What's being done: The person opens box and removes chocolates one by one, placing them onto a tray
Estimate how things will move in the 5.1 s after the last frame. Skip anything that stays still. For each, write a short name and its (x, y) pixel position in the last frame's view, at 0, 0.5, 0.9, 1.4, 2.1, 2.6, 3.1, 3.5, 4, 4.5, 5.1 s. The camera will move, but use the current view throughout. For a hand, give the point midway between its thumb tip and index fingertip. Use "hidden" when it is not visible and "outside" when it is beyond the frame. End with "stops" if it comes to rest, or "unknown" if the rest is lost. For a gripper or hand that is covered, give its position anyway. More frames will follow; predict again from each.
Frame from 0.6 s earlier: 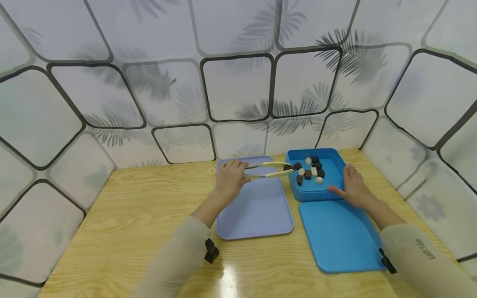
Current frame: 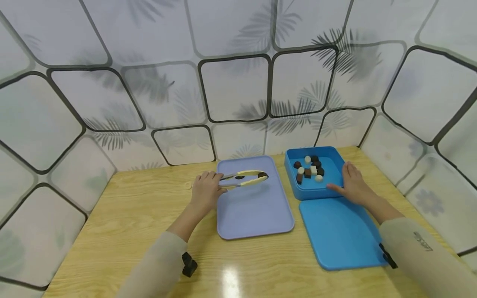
cream-tipped metal tongs: (235, 180) (225, 183) (217, 184) (220, 189) (222, 178) (237, 173) (253, 168) (268, 169) (283, 170) (292, 170) (298, 167)
dark chocolate piece: (262, 175) (252, 177) (241, 180) (244, 185) stops
left hand: (224, 184) (215, 187) (208, 188) (209, 192) (212, 183) (227, 178) (243, 173) (259, 174) (273, 177) (286, 169) (298, 169)

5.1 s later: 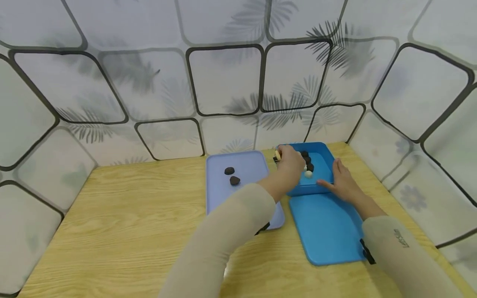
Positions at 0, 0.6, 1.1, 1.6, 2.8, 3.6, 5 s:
cream-tipped metal tongs: (289, 164) (295, 170) (290, 167) (288, 171) (288, 172) (285, 170) (241, 177)
brown rectangular chocolate: hidden hidden hidden hidden hidden (305, 170) (267, 175)
left hand: (290, 166) (287, 166) (290, 169) (286, 171) (281, 174) (275, 174) (231, 183)

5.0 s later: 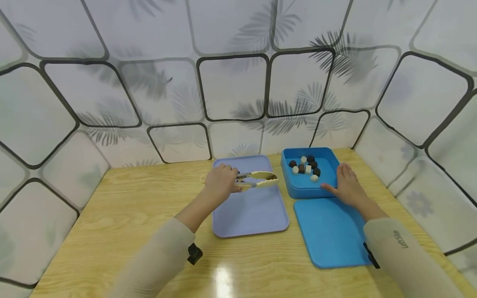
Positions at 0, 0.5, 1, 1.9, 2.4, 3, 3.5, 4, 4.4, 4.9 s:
cream-tipped metal tongs: (247, 179) (225, 194) (213, 192) (220, 186) (235, 178) (260, 162) (285, 162) (292, 168) (294, 172) (301, 175)
brown rectangular chocolate: (271, 177) (252, 190) (237, 189) stops
left hand: (236, 185) (214, 199) (203, 197) (208, 194) (226, 183) (251, 166) (273, 170) (283, 175) (288, 180) (294, 179)

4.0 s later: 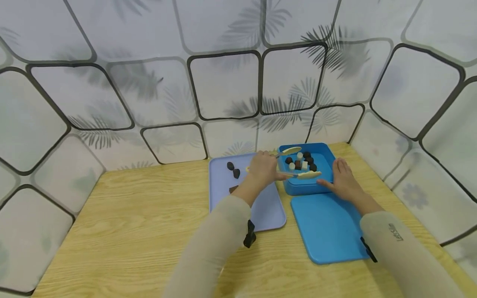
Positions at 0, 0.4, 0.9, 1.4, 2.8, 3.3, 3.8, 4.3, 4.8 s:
cream-tipped metal tongs: (287, 165) (290, 169) (296, 171) (297, 173) (280, 164) (263, 173) (242, 185) (228, 196) (217, 201)
round white chocolate: (310, 174) (310, 174) (310, 174) (310, 174) (306, 161) (291, 167) (269, 179) (256, 190) (245, 195)
left hand: (278, 173) (283, 177) (290, 176) (292, 175) (272, 168) (253, 178) (233, 191) (218, 201) (208, 205)

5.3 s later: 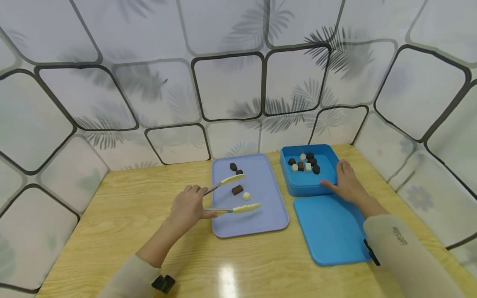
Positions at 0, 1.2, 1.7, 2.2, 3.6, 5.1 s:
cream-tipped metal tongs: (220, 198) (259, 178) (274, 165) (279, 162) (290, 166) (283, 169)
white chocolate piece: (294, 167) (294, 167) (294, 167) (294, 167) hidden (303, 171)
left hand: (211, 204) (249, 183) (263, 169) (269, 168) (287, 162) (275, 173)

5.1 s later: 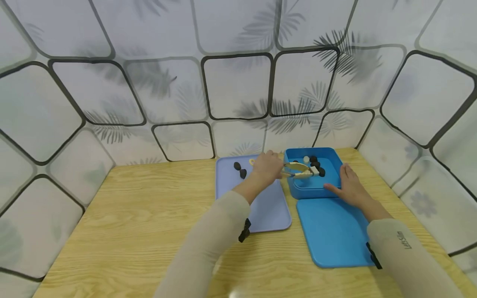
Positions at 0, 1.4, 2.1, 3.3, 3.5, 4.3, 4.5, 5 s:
cream-tipped metal tongs: (288, 170) (258, 169) (232, 176) (228, 182) (231, 180) (263, 167) (270, 167) (283, 167)
white chocolate piece: (308, 172) (287, 165) (259, 170) (252, 182) stops
left hand: (280, 174) (249, 174) (222, 182) (220, 187) (224, 185) (254, 173) (260, 173) (274, 172)

